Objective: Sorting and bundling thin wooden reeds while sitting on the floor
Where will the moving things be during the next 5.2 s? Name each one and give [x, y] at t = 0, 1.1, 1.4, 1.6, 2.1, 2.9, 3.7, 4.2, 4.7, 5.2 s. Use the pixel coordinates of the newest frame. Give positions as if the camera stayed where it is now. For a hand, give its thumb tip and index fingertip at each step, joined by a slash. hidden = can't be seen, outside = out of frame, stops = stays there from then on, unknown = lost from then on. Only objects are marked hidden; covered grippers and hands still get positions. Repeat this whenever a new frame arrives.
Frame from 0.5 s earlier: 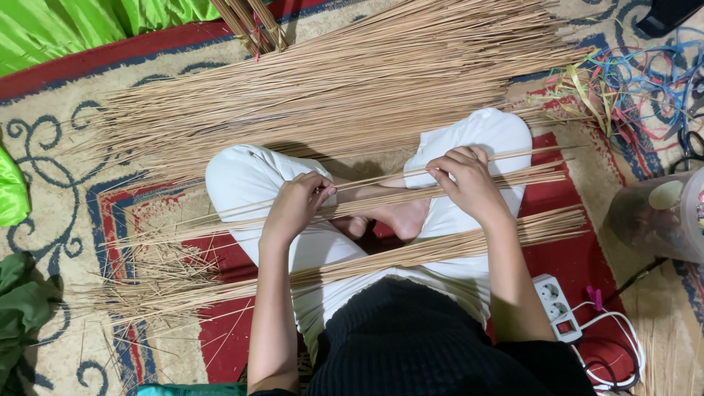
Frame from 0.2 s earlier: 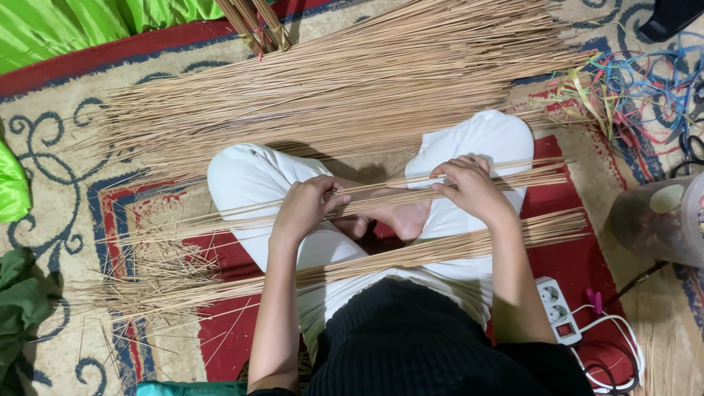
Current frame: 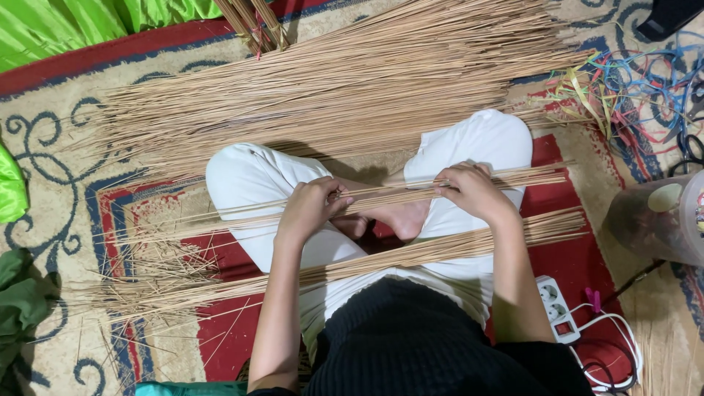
left hand: [349, 203]/[344, 197] [344, 202]/[339, 198] [343, 202]/[337, 198] [341, 199]/[335, 197] [345, 206]/[340, 199] [347, 208]/[337, 205] [344, 208]/[336, 204] [343, 204]/[336, 193] [334, 202]/[336, 190] [350, 218]/[337, 202]
right hand: [439, 191]/[436, 184] [440, 195]/[440, 192] [435, 188]/[440, 180] [433, 204]/[433, 194] [437, 191]/[437, 190] [438, 187]/[437, 180] [436, 189]/[436, 185] [434, 194]/[432, 189] [432, 186]/[431, 174] [436, 191]/[437, 183]

